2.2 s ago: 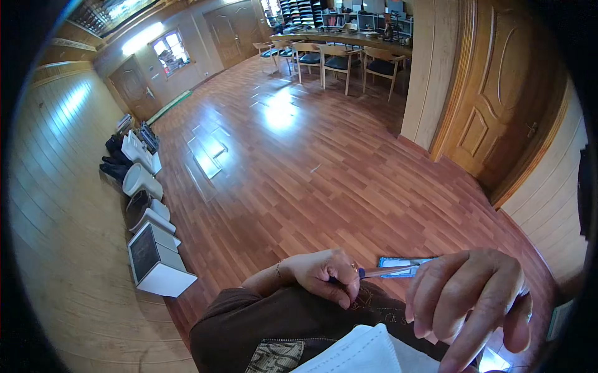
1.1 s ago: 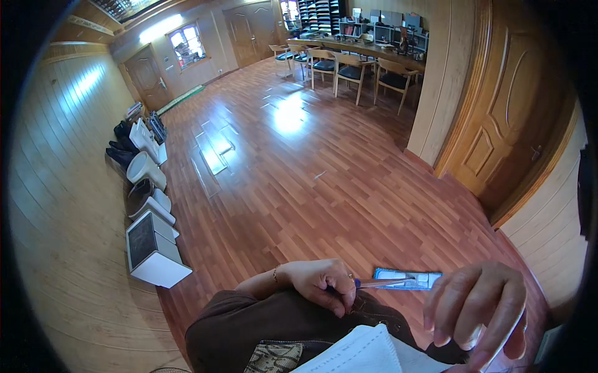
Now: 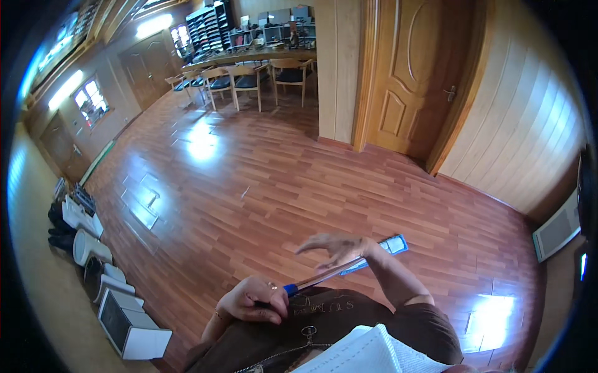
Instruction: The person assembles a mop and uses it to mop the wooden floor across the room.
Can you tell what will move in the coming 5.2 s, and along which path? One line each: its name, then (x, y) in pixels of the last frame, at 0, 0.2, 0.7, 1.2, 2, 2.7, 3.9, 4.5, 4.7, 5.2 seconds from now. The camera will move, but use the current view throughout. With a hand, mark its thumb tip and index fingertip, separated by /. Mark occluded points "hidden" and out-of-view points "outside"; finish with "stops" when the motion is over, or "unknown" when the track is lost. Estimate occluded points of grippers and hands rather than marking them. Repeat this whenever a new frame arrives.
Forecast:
blue flat mop with metal handle: (344, 268) (356, 261) (369, 251) (372, 259) (377, 246) (471, 307) (370, 369) outside outside outside
left hand: (281, 322)/(283, 315) (289, 307)/(288, 303) (328, 269)/(325, 272) (322, 273)/(322, 276) (208, 128)/(230, 145) (456, 307)/(452, 303) (376, 220)/(380, 261) outside outside outside
right hand: (318, 278)/(298, 252) (328, 280)/(322, 265) (346, 258)/(349, 256) (352, 263)/(355, 261) (325, 249)/(330, 246) (439, 299)/(443, 297) (359, 324)/(353, 331) outside outside outside

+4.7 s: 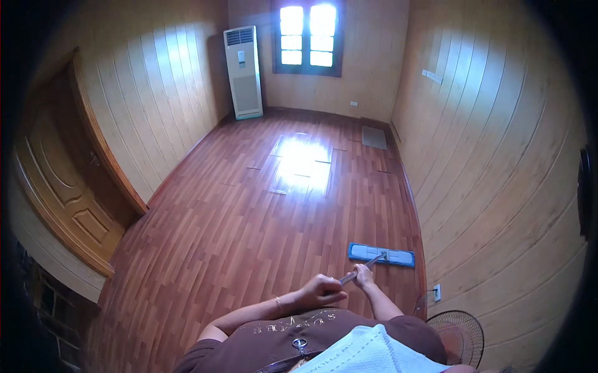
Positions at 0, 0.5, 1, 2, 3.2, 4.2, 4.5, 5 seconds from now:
blue flat mop with metal handle: (370, 263) (364, 262) (276, 309) (222, 308) outside (212, 340) (235, 300) (201, 300)
left hand: (345, 298)/(334, 296) (341, 289)/(330, 287) (326, 289)/(334, 256) (248, 297)/(245, 297) outside (263, 310)/(255, 310) (299, 279)/(292, 277) (244, 282)/(241, 284)
right hand: (349, 274)/(354, 273) (333, 269)/(338, 267) (262, 288)/(256, 283) (274, 327)/(273, 322) outside (260, 334)/(257, 329) (280, 303)/(278, 298) (262, 299)/(260, 293)

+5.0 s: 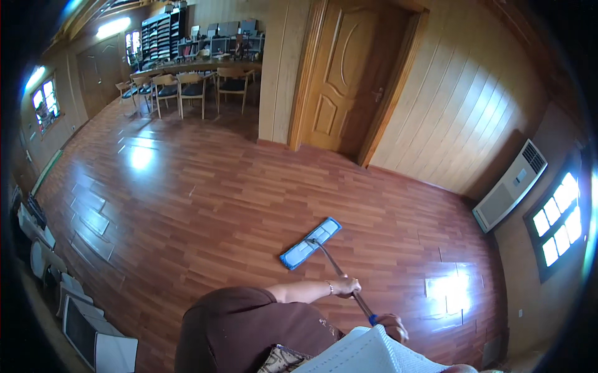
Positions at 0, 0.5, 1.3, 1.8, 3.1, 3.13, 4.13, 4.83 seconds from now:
blue flat mop with metal handle: (335, 265) (249, 210) (212, 207) (307, 237) (411, 251) (409, 247) (313, 191) (413, 225)
left hand: (353, 296)/(351, 294) (270, 236)/(266, 231) (239, 233)/(234, 232) (324, 287)/(321, 282) (399, 292)/(399, 289) (399, 289)/(397, 285) (319, 223)/(309, 221) (408, 278)/(408, 275)
right hand: (375, 335)/(379, 331) (268, 257)/(271, 251) (263, 235)/(257, 229) (371, 304)/(372, 291) (404, 294)/(407, 288) (404, 291)/(407, 284) (357, 222)/(354, 216) (469, 259)/(468, 257)

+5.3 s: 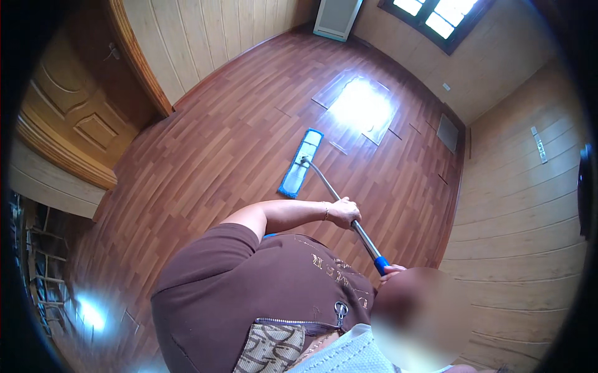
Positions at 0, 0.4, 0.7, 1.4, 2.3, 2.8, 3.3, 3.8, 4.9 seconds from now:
blue flat mop with metal handle: (328, 186) (325, 156) (315, 134) (301, 114) (313, 86) (305, 65) (290, 67) (278, 58) (298, 52)
left hand: (351, 231)/(350, 226) (342, 201)/(342, 198) (333, 179)/(335, 174) (324, 159)/(325, 159) (324, 129)/(327, 125) (291, 80)/(299, 74) (266, 77)/(265, 76) (239, 33)/(237, 34) (277, 56)/(270, 52)
right hand: (380, 290)/(385, 284) (356, 241)/(363, 240) (335, 200)/(343, 200) (313, 162)/(322, 168) (305, 111)/(315, 111) (288, 93)/(298, 88) (262, 93)/(267, 86) (250, 96)/(248, 94) (276, 76)/(282, 76)

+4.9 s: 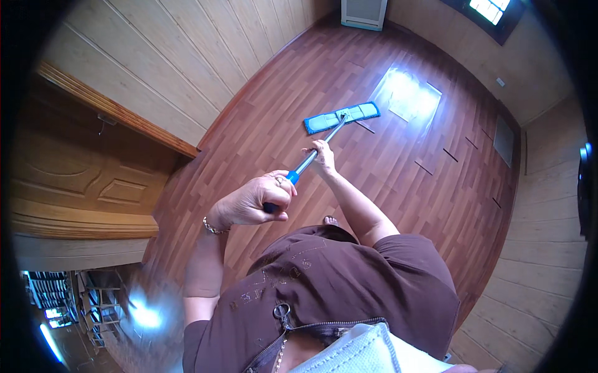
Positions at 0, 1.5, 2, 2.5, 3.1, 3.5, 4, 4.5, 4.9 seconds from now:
blue flat mop with metal handle: (330, 136) (313, 161) (380, 182) (404, 251) (402, 211) (332, 146) (215, 232) outside (209, 371)
left hand: (290, 224)/(278, 214) (310, 257)/(299, 253) (341, 272)/(333, 264) (343, 349)/(361, 338) (370, 288)/(361, 282) (356, 224)/(351, 224) (259, 284)/(251, 291) outside outside
right hand: (304, 151)/(312, 150) (304, 177)/(302, 174) (355, 195)/(361, 193) (383, 247)/(391, 251) (374, 213)/(383, 215) (333, 166)/(337, 158) (248, 228)/(246, 223) (246, 352)/(242, 351) (241, 353)/(237, 351)

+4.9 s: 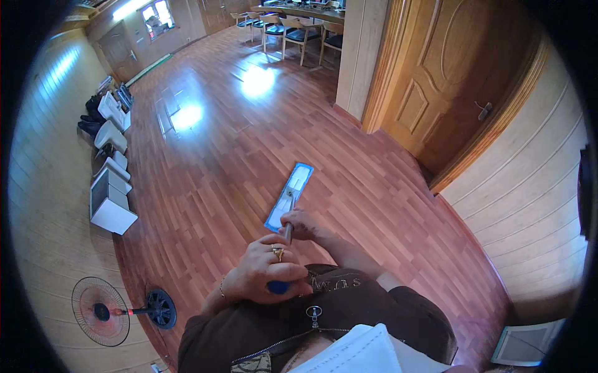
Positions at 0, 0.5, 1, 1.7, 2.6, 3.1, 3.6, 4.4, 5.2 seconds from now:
blue flat mop with metal handle: (292, 205) (407, 206) (462, 247) (443, 235) (347, 215) (311, 214) (295, 204) (302, 192) (356, 111)
left hand: (308, 290)/(305, 275) (401, 270)/(404, 255) (456, 272)/(456, 267) (442, 241)/(441, 236) (418, 277)/(398, 273) (391, 271)/(379, 267) (296, 291)/(297, 274) (238, 264)/(241, 256) (386, 155)/(388, 125)
right hand: (283, 232)/(285, 227) (376, 223)/(382, 223) (448, 254)/(448, 258) (420, 228)/(423, 229) (338, 229)/(342, 229) (312, 230)/(315, 227) (289, 230)/(289, 224) (286, 218)/(293, 216) (371, 144)/(369, 135)

